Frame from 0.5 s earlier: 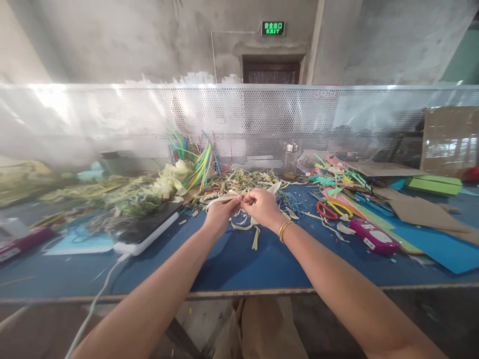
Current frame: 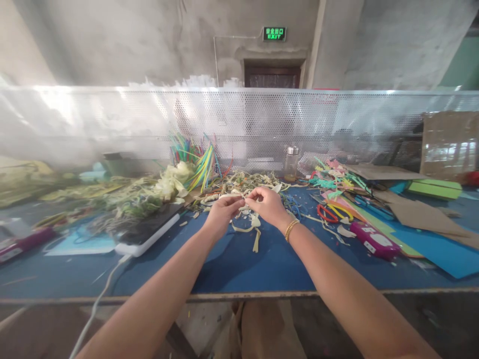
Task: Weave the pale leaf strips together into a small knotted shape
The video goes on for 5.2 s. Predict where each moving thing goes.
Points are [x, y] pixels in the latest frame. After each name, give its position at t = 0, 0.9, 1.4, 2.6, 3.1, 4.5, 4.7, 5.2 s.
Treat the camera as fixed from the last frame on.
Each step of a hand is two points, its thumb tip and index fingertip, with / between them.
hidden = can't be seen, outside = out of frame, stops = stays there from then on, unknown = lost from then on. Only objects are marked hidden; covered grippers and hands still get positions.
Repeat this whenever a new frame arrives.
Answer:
left hand: [247, 202]/[246, 199] [239, 193]/[238, 202] [244, 201]/[244, 203] [242, 197]/[241, 198] [251, 208]/[249, 200] [246, 203]/[247, 203] stops

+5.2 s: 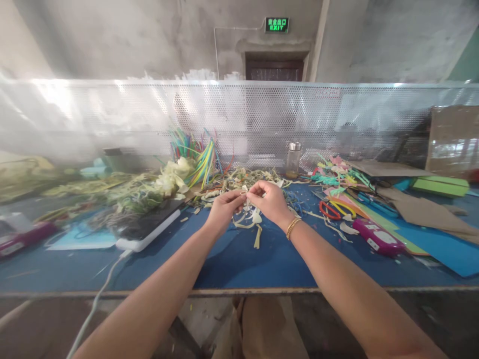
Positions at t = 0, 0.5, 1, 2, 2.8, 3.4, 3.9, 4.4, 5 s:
left hand: [248, 197]/[249, 198] [243, 192]/[243, 200] [243, 193]/[242, 199] [249, 198]/[247, 199] [247, 196]/[246, 196] [238, 191]/[236, 197] [240, 192]/[237, 196] stops

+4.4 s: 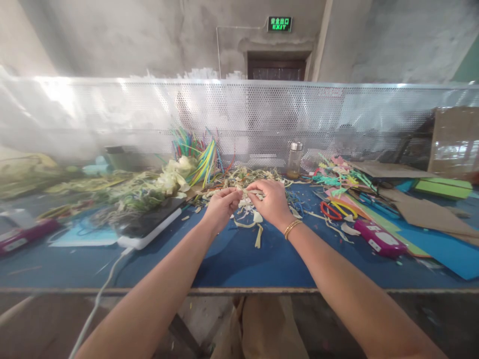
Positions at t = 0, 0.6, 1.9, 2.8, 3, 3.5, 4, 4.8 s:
left hand: [243, 193]/[241, 195] [243, 193]/[239, 198] [244, 196]/[239, 200] [238, 196]/[229, 200] [239, 197]/[230, 201] [240, 197]/[233, 201] [242, 197]/[234, 203] [245, 198]/[236, 205]
right hand: [248, 195]/[247, 193] [248, 194]/[249, 196] [250, 195]/[250, 190] [269, 177]/[267, 173] [247, 195]/[248, 193] [249, 194]/[248, 193] [248, 198]/[241, 187] [248, 190]/[248, 192]

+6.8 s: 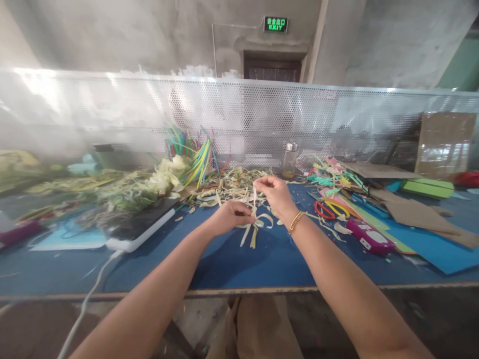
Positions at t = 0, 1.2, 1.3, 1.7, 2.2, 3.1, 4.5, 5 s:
pale leaf strips being woven: [254, 210] [237, 193] [236, 193] [233, 195] [236, 194] [245, 198] [240, 193] [239, 192]
left hand: [256, 220]/[256, 223] [239, 192]/[238, 195] [238, 191]/[237, 194] [235, 190]/[235, 194] [241, 194]/[241, 191] [245, 201]/[247, 202] [244, 197]/[244, 195] [240, 193]/[240, 194]
right hand: [254, 184]/[255, 185] [237, 200]/[243, 207] [237, 202]/[242, 208] [233, 210]/[240, 215] [243, 195]/[245, 196] [246, 190]/[249, 194] [253, 181]/[257, 190] [242, 199]/[245, 201]

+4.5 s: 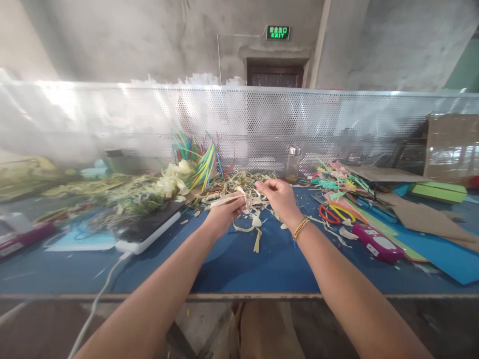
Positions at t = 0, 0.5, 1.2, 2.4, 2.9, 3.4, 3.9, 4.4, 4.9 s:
left hand: [247, 201]/[248, 199] [243, 197]/[243, 198] [246, 199]/[245, 203] [249, 205]/[248, 202] [249, 203]/[247, 208] [250, 206]/[251, 209] [253, 208]/[253, 207] [255, 214]/[250, 215] [249, 205]/[251, 201]
right hand: [257, 185]/[260, 194] [245, 202]/[249, 205] [248, 208]/[253, 212] [252, 199]/[255, 204] [249, 195]/[253, 201] [257, 188]/[263, 192] [246, 200]/[249, 202] [246, 198]/[251, 201] [261, 183]/[261, 186]

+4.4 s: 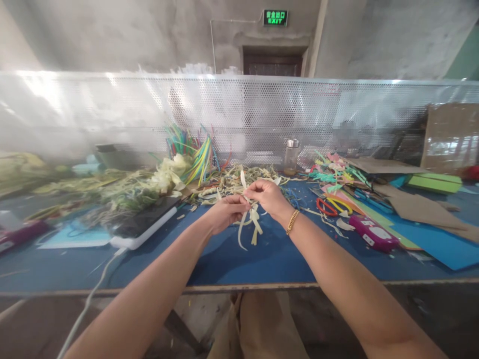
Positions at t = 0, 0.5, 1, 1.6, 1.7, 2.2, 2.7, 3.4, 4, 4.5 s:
pale leaf strips being woven: [245, 196] [245, 194] [243, 191] [250, 181] [248, 184] [243, 190] [243, 191] [243, 191] [237, 191] [237, 187]
left hand: [251, 207]/[247, 209] [246, 199]/[247, 195] [246, 196]/[243, 191] [241, 199]/[241, 198] [238, 191]/[239, 190] [245, 194]/[242, 190] [246, 194]/[245, 193] [241, 193]/[241, 195] [241, 192]/[240, 190] [236, 190]/[236, 190]
right hand: [243, 192]/[247, 195] [258, 176]/[258, 179] [246, 190]/[249, 194] [260, 177]/[261, 182] [257, 181]/[259, 184] [247, 190]/[248, 194] [246, 192]/[250, 197] [244, 192]/[250, 197] [243, 198]/[252, 191] [244, 194]/[244, 188]

